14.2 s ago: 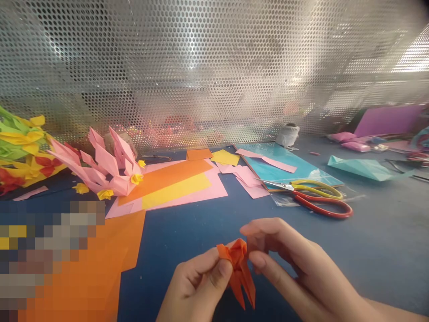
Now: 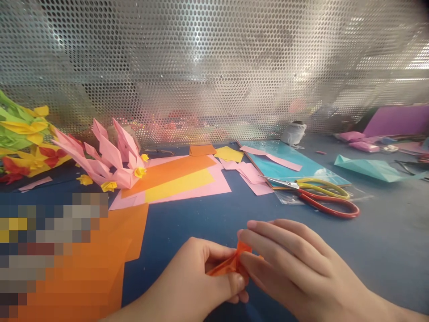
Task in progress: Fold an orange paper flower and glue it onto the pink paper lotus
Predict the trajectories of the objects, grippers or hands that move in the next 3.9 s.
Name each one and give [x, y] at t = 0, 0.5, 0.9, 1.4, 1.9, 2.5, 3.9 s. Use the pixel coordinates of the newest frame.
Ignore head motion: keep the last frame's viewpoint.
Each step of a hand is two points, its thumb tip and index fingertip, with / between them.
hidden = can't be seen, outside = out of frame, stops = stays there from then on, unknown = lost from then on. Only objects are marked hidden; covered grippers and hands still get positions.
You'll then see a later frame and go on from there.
orange folded paper flower: [234, 262] [234, 264] [233, 266] [232, 253] [232, 247] [235, 261] [235, 263]
left hand: [248, 281]/[254, 294] [240, 286]/[250, 302] [239, 288]/[251, 300] [251, 271]/[258, 272] [244, 252]/[250, 243] [239, 266]/[237, 236] [238, 272]/[226, 230]
right hand: [264, 259]/[244, 266] [257, 261]/[240, 268] [253, 255]/[242, 263] [261, 264]/[236, 261] [253, 246]/[253, 247] [237, 256]/[239, 232] [238, 268]/[245, 248]

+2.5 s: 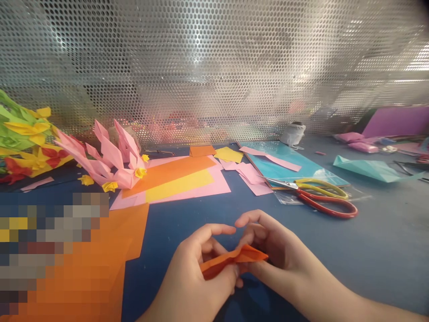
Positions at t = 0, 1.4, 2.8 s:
left hand: [238, 264]/[236, 235] [237, 269]/[225, 229] [242, 260]/[222, 226]
right hand: [236, 254]/[237, 231] [236, 265]/[244, 247] [237, 255]/[238, 263]

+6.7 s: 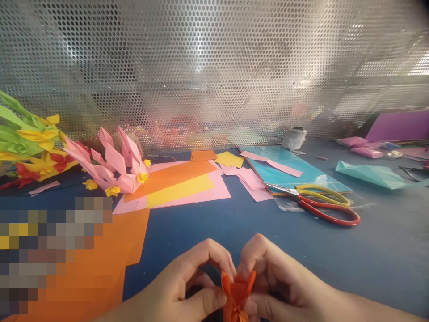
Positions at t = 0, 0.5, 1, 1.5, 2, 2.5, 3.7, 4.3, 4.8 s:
orange folded paper flower: [237, 299] [230, 287] [222, 280] [223, 281] [222, 274] [225, 272] [219, 272] [215, 273] [214, 275]
left hand: [228, 281]/[224, 283] [240, 304]/[220, 284] [229, 262]/[220, 234] [234, 273]/[222, 235] [235, 276]/[223, 235] [222, 263]/[227, 230] [221, 245]/[208, 221] [218, 244]/[210, 224] [219, 245]/[212, 232]
right hand: [244, 303]/[236, 273] [235, 298]/[243, 292] [237, 268]/[231, 264] [236, 268]/[234, 267] [236, 268]/[229, 266] [241, 254]/[236, 257] [242, 274]/[219, 262] [251, 275]/[225, 269] [251, 282]/[227, 279]

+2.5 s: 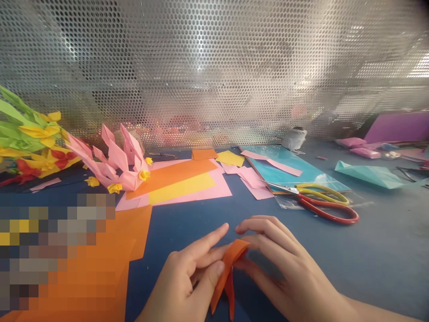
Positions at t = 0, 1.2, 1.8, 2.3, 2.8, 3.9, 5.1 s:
orange folded paper flower: [229, 266] [223, 266] [219, 267] [218, 269] [216, 267] [213, 263] [232, 264]
left hand: [226, 257]/[230, 226] [225, 240]/[210, 218] [222, 239]/[212, 220] [223, 239]/[214, 228] [218, 236]/[206, 224] [213, 232]/[206, 223] [233, 250]/[236, 260]
right hand: [244, 248]/[239, 251] [245, 267]/[223, 257] [254, 269]/[229, 263] [255, 275]/[230, 273] [246, 276]/[223, 266] [241, 274]/[218, 259] [235, 255]/[233, 267]

